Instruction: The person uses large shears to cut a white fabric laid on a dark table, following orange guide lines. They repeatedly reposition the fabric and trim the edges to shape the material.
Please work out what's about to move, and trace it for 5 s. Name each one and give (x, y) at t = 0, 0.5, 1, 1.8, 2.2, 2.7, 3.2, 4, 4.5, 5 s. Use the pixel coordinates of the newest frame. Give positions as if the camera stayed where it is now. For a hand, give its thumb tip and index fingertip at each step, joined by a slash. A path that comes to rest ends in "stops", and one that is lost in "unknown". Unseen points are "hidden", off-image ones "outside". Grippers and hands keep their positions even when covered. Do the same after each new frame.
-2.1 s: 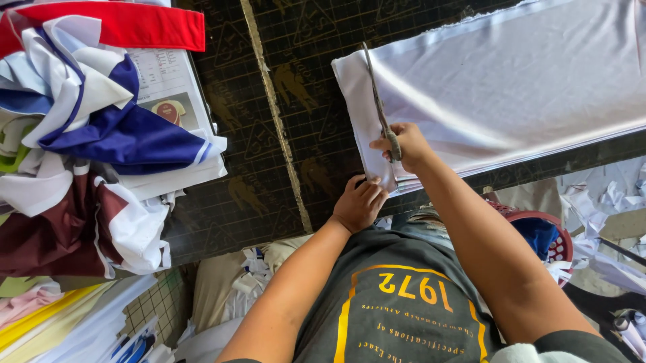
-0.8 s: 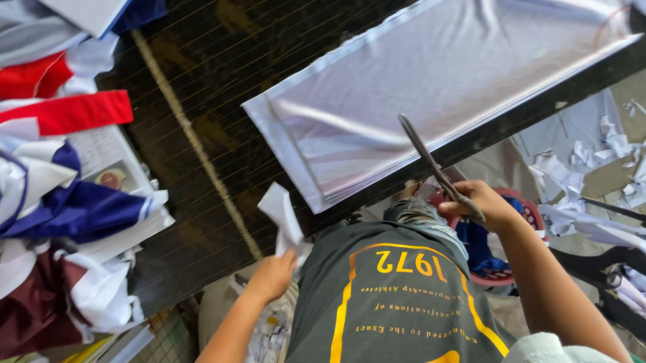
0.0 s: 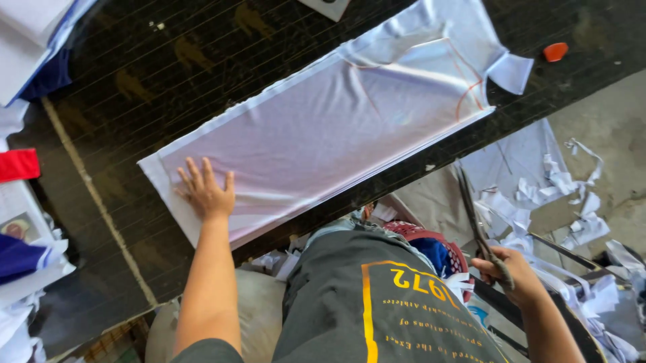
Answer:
large metal shears: (478, 234) (457, 195) (524, 122) (589, 93) (543, 90) (523, 92) (553, 127) (548, 125) (549, 118) (536, 113)
left hand: (230, 172)/(204, 157) (230, 184)/(202, 170) (331, 115)/(325, 109) (431, 49)/(439, 27) (404, 133)/(371, 124) (428, 143)/(420, 138) (471, 123)/(468, 116) (470, 123)/(465, 116) (440, 137)/(435, 131) (458, 83)/(453, 76)
right hand: (472, 264)/(485, 273) (450, 225)/(460, 229) (519, 155)/(527, 159) (594, 124)/(600, 124) (564, 117)/(564, 115) (542, 118)/(547, 112) (565, 151)/(573, 151) (564, 150)/(575, 150) (566, 145)/(573, 144) (549, 135)/(559, 137)

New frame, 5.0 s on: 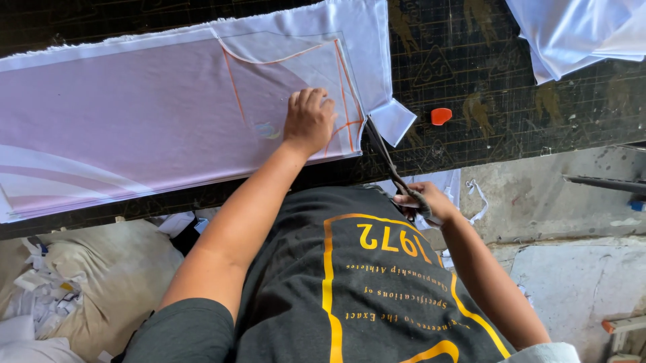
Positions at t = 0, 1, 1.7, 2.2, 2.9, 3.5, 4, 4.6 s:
large metal shears: (395, 173) (374, 146) (367, 120) (365, 108) (355, 85) (355, 69) (390, 34) (371, 26)
left hand: (334, 116)/(330, 107) (340, 112)/(333, 94) (340, 109)/(335, 90) (339, 110)/(335, 90) (342, 112)/(336, 89) (342, 109)/(336, 89) (341, 106)/(337, 87) (342, 103)/(339, 81)
right hand: (395, 200)/(404, 204) (364, 179)/(376, 178) (357, 155)/(370, 158) (354, 144)/(370, 149) (349, 125)/(358, 126) (350, 109)/(363, 111) (419, 58)/(423, 42) (406, 37)/(413, 24)

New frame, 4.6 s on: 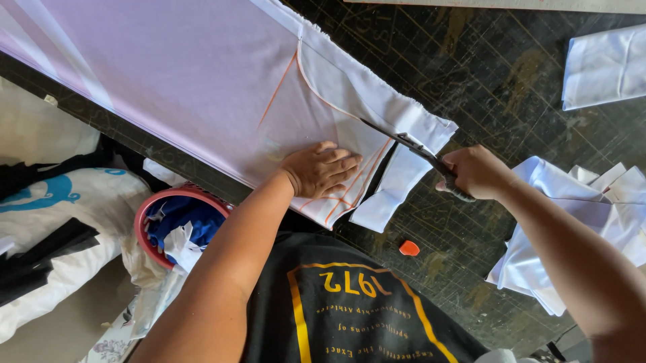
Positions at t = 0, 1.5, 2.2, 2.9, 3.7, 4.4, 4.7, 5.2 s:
large metal shears: (420, 150) (364, 126) (354, 121) (338, 120) (310, 108) (303, 94) (293, 79) (320, 135)
left hand: (346, 187)/(359, 168) (346, 188)/(357, 168) (340, 200)/(341, 177) (268, 65)/(286, 15) (265, 66)/(274, 3) (264, 65)/outside (263, 62)/outside (252, 48)/(247, 9)
right hand: (435, 187)/(448, 182) (390, 162)/(399, 158) (386, 156)/(385, 158) (364, 163)/(360, 163) (305, 149)/(318, 150) (286, 134)/(299, 139) (264, 114)/(288, 124) (309, 124)/(318, 142)

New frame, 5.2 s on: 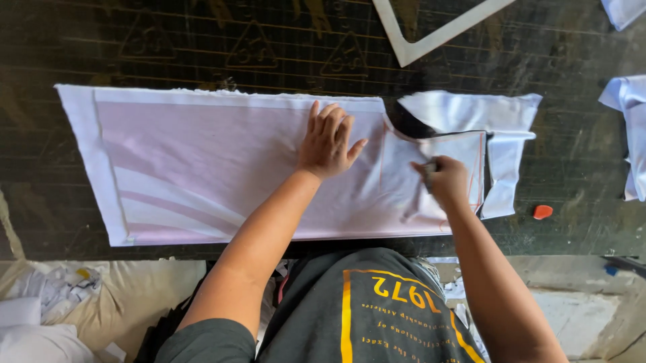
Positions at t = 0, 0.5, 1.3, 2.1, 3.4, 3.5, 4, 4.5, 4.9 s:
large metal shears: (428, 166) (486, 161) (471, 154) (451, 151) (438, 137) (438, 137) (449, 139) (436, 123) (417, 116)
L-shaped white fabric offcut: (503, 123) (504, 130) (549, 102) stops
left hand: (366, 140)/(352, 117) (352, 142)/(337, 122) (383, 126)/(371, 127) (385, 126)/(378, 134) (378, 131)/(373, 135) (379, 131)/(374, 136) (380, 131)/(375, 136) (395, 136)/(382, 129) (397, 143)/(384, 125)
right hand: (415, 163)/(428, 172) (472, 176)/(474, 174) (472, 192)/(481, 189) (463, 187)/(471, 183) (460, 164)/(468, 161) (460, 162)/(464, 160) (471, 163)/(475, 160) (462, 150)/(465, 136) (448, 145)/(455, 123)

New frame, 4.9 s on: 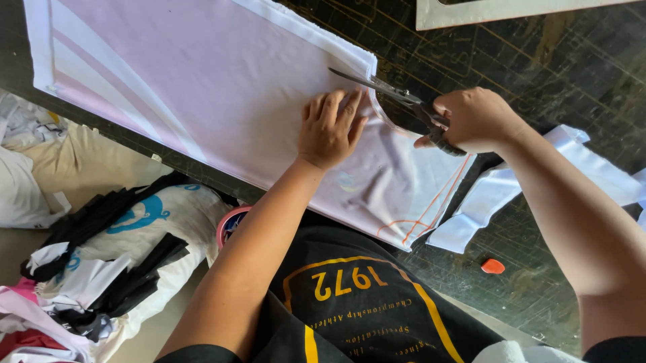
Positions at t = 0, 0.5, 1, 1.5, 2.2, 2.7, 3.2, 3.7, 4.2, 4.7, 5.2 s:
large metal shears: (406, 99) (400, 93) (376, 82) (355, 73) (337, 61) (330, 59) (304, 44) (271, 30) (282, 29) (276, 21) (296, 33)
left hand: (366, 118)/(360, 89) (363, 117)/(358, 88) (360, 117)/(355, 91) (357, 119)/(354, 100) (356, 121)/(353, 108) (355, 121)/(353, 110) (353, 120)/(350, 114) (352, 121)/(349, 111) (359, 125)/(348, 105) (242, 97)/(239, 85) outside
right hand: (421, 147)/(443, 127) (419, 137)/(438, 126) (402, 128)/(421, 116) (394, 116)/(402, 111) (377, 92)/(386, 94) (373, 90)/(377, 94) (350, 79)/(355, 81) (312, 66)/(323, 66) (307, 81)/(337, 58) (304, 78)/(322, 65) (306, 84)/(322, 72)

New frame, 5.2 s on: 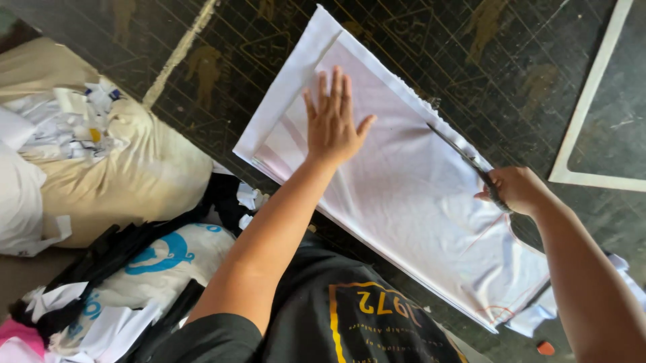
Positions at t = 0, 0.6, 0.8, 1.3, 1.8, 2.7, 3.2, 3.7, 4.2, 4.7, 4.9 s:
large metal shears: (471, 162) (457, 151) (455, 150) (438, 138) (436, 136) (416, 115) (404, 101) (394, 89) (386, 83) (377, 71) (378, 71)
right hand: (475, 200)/(488, 194) (459, 187)/(488, 177) (462, 185)/(478, 180) (441, 181)/(474, 168) (441, 174)/(465, 168) (420, 152)/(448, 145) (411, 141)/(439, 133) (399, 131)/(430, 123) (393, 125)/(427, 113) (390, 116)/(414, 106) (389, 116)/(415, 105)

